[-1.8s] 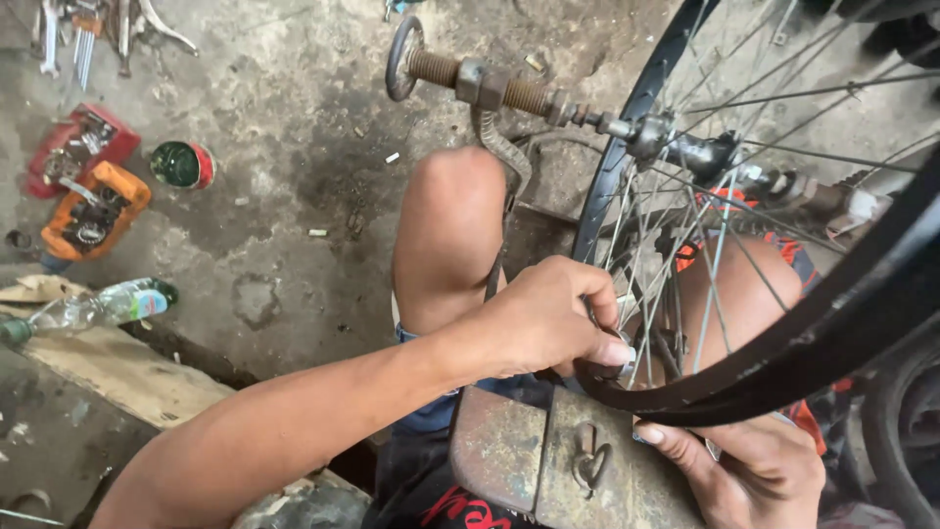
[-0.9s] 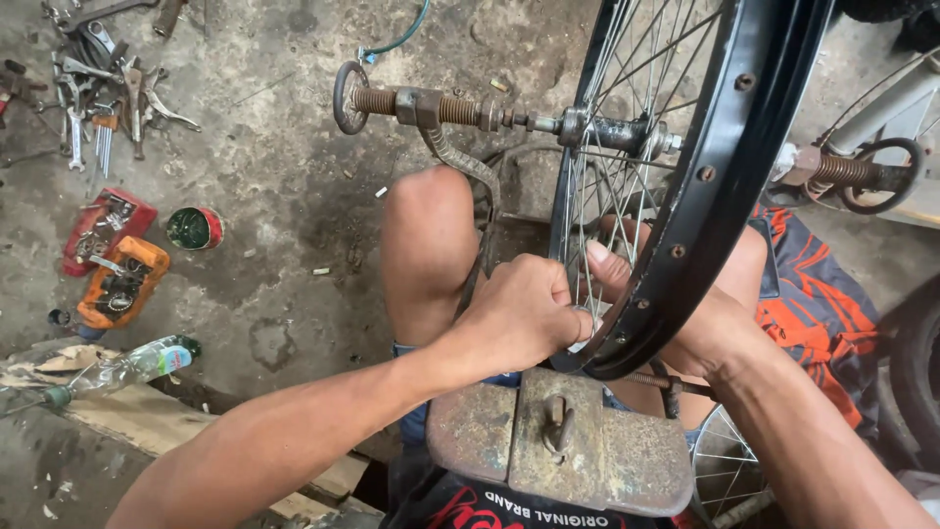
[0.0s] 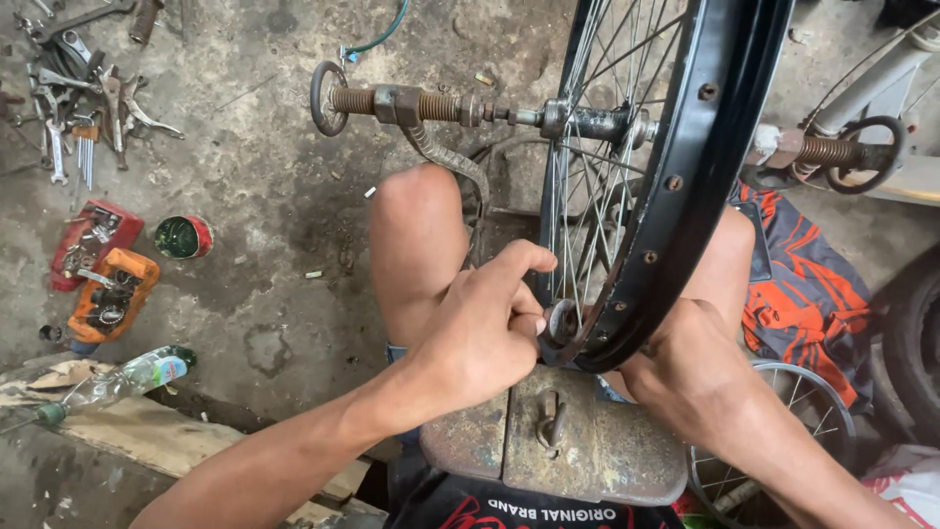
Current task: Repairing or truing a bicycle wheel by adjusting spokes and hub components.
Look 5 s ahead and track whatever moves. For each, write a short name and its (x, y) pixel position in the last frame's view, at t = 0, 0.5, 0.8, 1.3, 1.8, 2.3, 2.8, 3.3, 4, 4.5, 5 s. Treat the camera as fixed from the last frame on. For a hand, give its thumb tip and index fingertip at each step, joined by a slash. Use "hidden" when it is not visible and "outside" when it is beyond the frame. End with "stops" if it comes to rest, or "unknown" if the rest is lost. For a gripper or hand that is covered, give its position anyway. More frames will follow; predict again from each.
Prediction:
black spoked bicycle wheel: (646, 135) (640, 133) (646, 136) (633, 138) (626, 136) (622, 134) (619, 136) (618, 139) (601, 140) stops
left hand: (536, 321)/(548, 276) (545, 311)/(554, 268) (551, 306)/(558, 268) (562, 322)/(539, 297) (563, 324)/(523, 330) (534, 324)/(520, 344) (534, 326)/(526, 335) (554, 330)/(551, 311) (551, 338)/(567, 316) (560, 328)/(549, 321) (578, 319)/(558, 310)
right hand: (620, 345)/(604, 349) (602, 330)/(605, 312) (582, 339)/(587, 323) (584, 335)/(580, 313) (589, 338)/(570, 310) (587, 321)/(580, 302) (592, 311)/(588, 301) (588, 319)/(589, 307) (613, 245)/(603, 223) (597, 269)/(582, 194) (600, 260)/(584, 188)

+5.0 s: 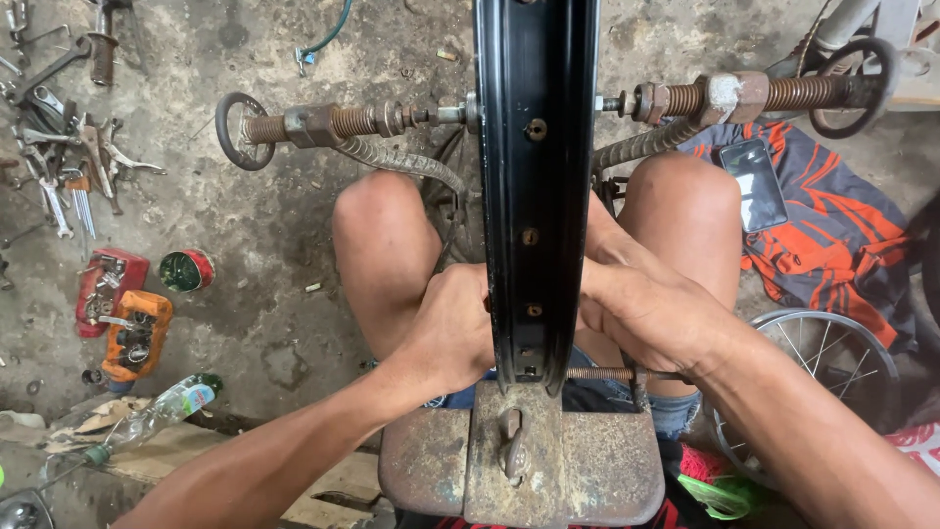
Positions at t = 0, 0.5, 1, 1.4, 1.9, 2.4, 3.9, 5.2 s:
black spoked bicycle wheel: (535, 118) (549, 121) (557, 118) (578, 128) (537, 130) (549, 129) (552, 129) (521, 149)
round metal spoke wrench: hidden hidden (515, 323) (530, 333) (515, 309) (521, 307) (500, 286) (436, 262)
left hand: (544, 318)/(526, 310) (505, 322)/(499, 321) (514, 336)/(529, 318) (531, 330)/(534, 322) (525, 305)/(516, 308) (530, 302)/(512, 311) (499, 292)/(487, 287) (437, 267)/(428, 259)
right hand: (547, 260)/(533, 177) (554, 263)/(537, 193) (560, 263)/(536, 232) (563, 235)/(561, 196) (545, 243)/(514, 247) (565, 245)/(534, 249) (569, 241)/(538, 243) (558, 322)/(587, 291)

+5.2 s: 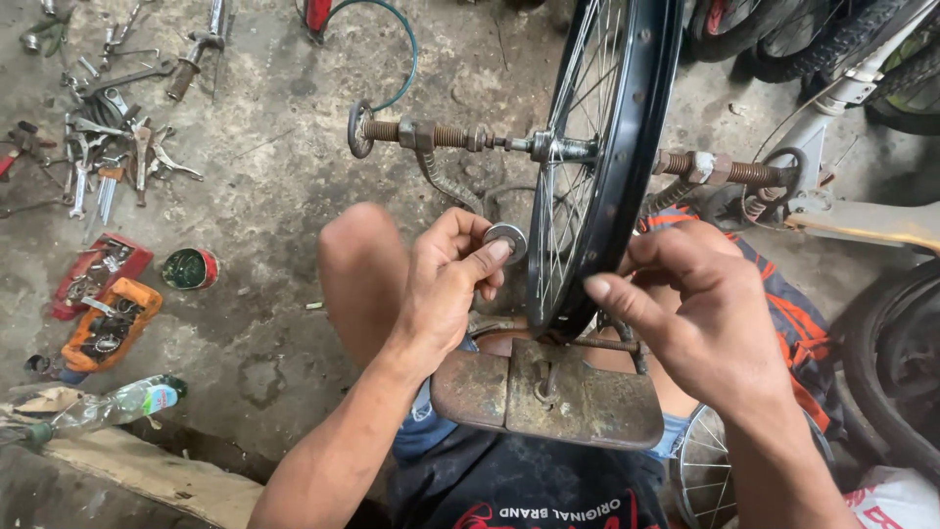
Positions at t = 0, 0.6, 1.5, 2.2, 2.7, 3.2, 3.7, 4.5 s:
round metal spoke wrench: (504, 242) (503, 253) (506, 253) (508, 258) (504, 254) (509, 257) (525, 277) (526, 284)
left hand: (504, 246)/(497, 241) (503, 253)/(498, 247) (503, 253)/(497, 247) (505, 254)/(500, 250) (501, 255)/(496, 248) (507, 257)/(501, 252) (523, 274)/(515, 269) (522, 280)/(516, 275)
right hand: (608, 276)/(627, 261) (640, 267)/(641, 253) (633, 226)/(633, 226) (662, 162)/(651, 154) (635, 345)/(629, 326) (690, 262)/(675, 260) (645, 217)/(629, 220) (568, 255)/(556, 247)

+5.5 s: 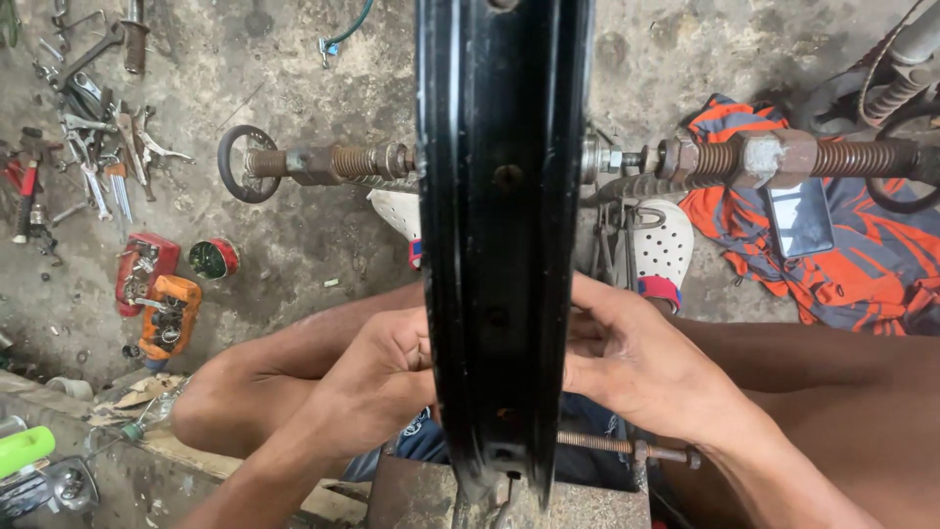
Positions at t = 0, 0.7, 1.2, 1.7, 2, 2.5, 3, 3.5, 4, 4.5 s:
black spoked bicycle wheel: (507, 169) (449, 166) (436, 167) (442, 168) (462, 170) (600, 167) (599, 165) (579, 185) (621, 165) (603, 179)
round metal spoke wrench: hidden hidden (497, 423) (495, 409) (514, 413) (521, 393) (534, 399) (520, 416) (537, 404) (536, 413)
right hand: (535, 368)/(518, 309) (528, 358)/(510, 306) (527, 357)/(502, 302) (528, 358)/(501, 297) (530, 361)/(508, 302) (550, 356)/(557, 318) (566, 335)/(557, 276) (563, 398)/(570, 409) (595, 366)/(600, 363) (541, 388)/(562, 375)

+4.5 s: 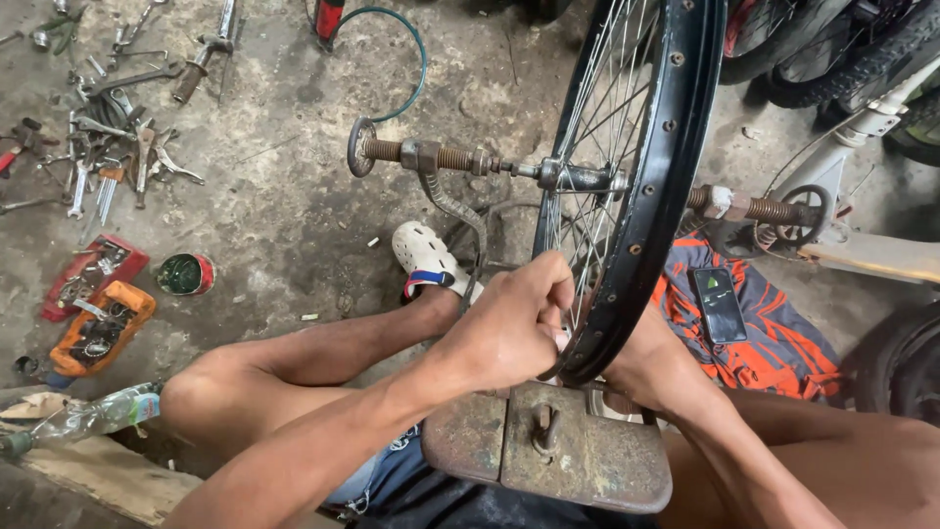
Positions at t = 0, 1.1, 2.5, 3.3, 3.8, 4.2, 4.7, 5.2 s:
round metal spoke wrench: (562, 341) hidden (543, 341) (552, 335) (556, 341) (557, 339) (553, 335) (549, 331)
left hand: (555, 325)/(556, 305) (561, 325)/(560, 324) (545, 322)/(524, 347) (537, 331)/(529, 345) (540, 336)/(535, 340) (553, 333)/(555, 323) (554, 333)/(565, 335) (564, 331)/(562, 332)
right hand: (555, 344)/(572, 336) (599, 356)/(584, 326) (592, 333)/(581, 322) (583, 328)/(577, 311) (586, 332)/(588, 327) (588, 343)/(593, 334) (606, 309)/(597, 314) (578, 276)/(569, 260)

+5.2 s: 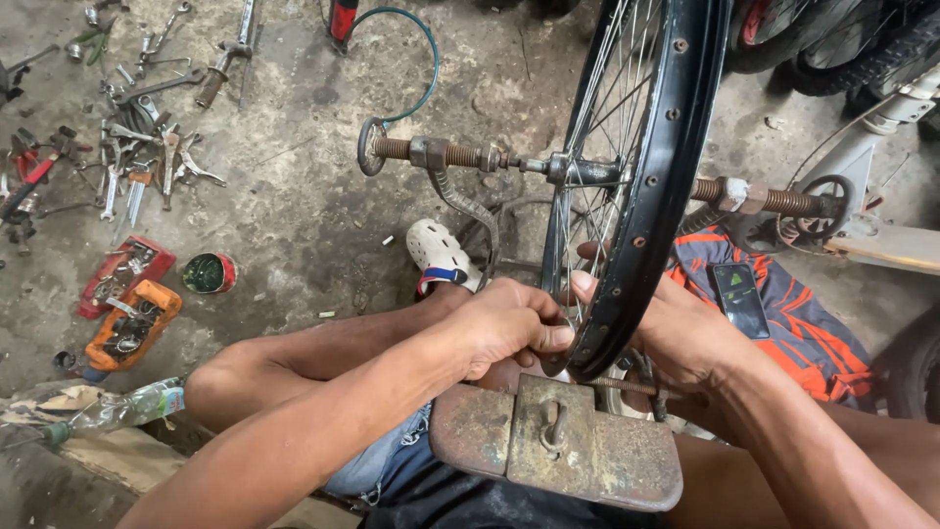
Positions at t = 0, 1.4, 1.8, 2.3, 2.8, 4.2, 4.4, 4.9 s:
black spoked bicycle wheel: (627, 176) (626, 182) (632, 181) (644, 187) (642, 184) (637, 188) (637, 186) (633, 181)
left hand: (573, 335)/(571, 336) (571, 340)/(537, 342) (553, 333)/(554, 325) (565, 340)/(561, 331) (574, 347)/(580, 345) (564, 334)/(553, 332) (557, 337)/(559, 331) (573, 345)/(574, 338)

